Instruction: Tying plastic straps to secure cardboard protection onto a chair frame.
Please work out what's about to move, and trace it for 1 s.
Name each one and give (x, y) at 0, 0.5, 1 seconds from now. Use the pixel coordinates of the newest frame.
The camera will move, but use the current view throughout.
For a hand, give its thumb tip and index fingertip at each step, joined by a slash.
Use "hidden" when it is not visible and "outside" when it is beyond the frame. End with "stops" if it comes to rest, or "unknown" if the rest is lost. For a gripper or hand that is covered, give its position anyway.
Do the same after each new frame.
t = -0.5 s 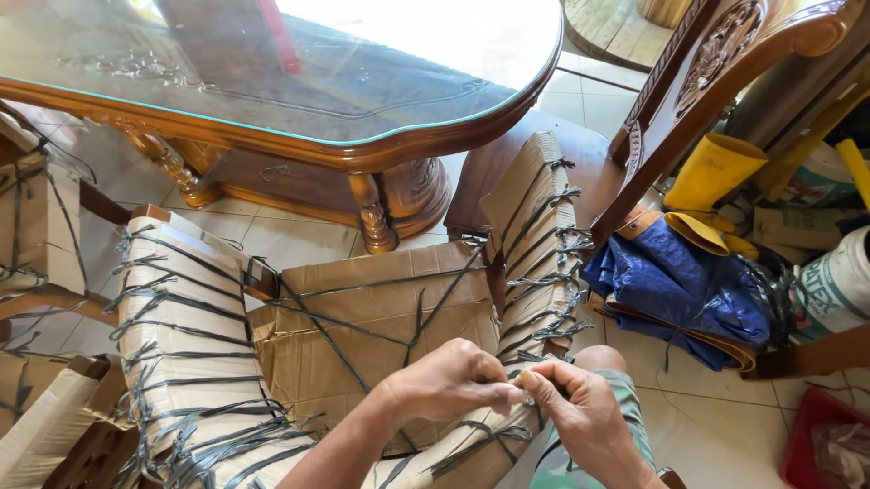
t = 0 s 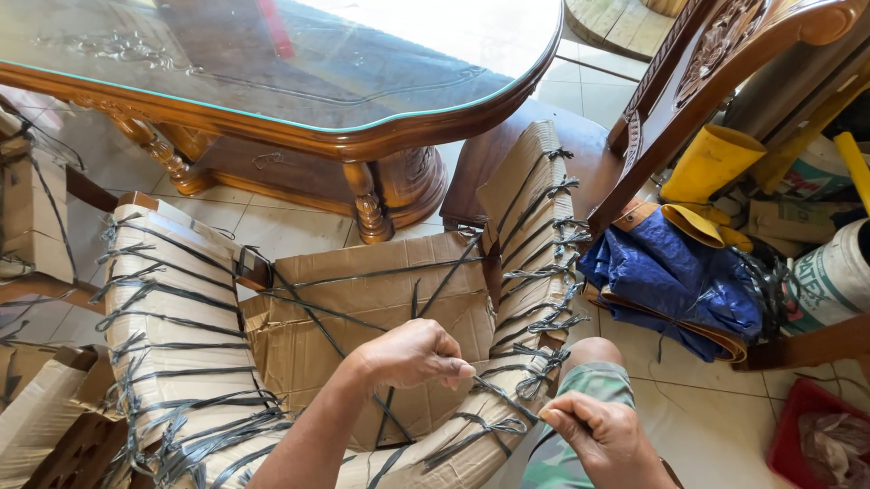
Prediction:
black plastic strap: (506, 398) (507, 400) (515, 415)
left hand: (472, 373)/(454, 382) (460, 360)/(446, 367) (500, 390)/(468, 412)
right hand: (551, 417)/(550, 413) (561, 441)/(562, 449) (553, 443)/(554, 454)

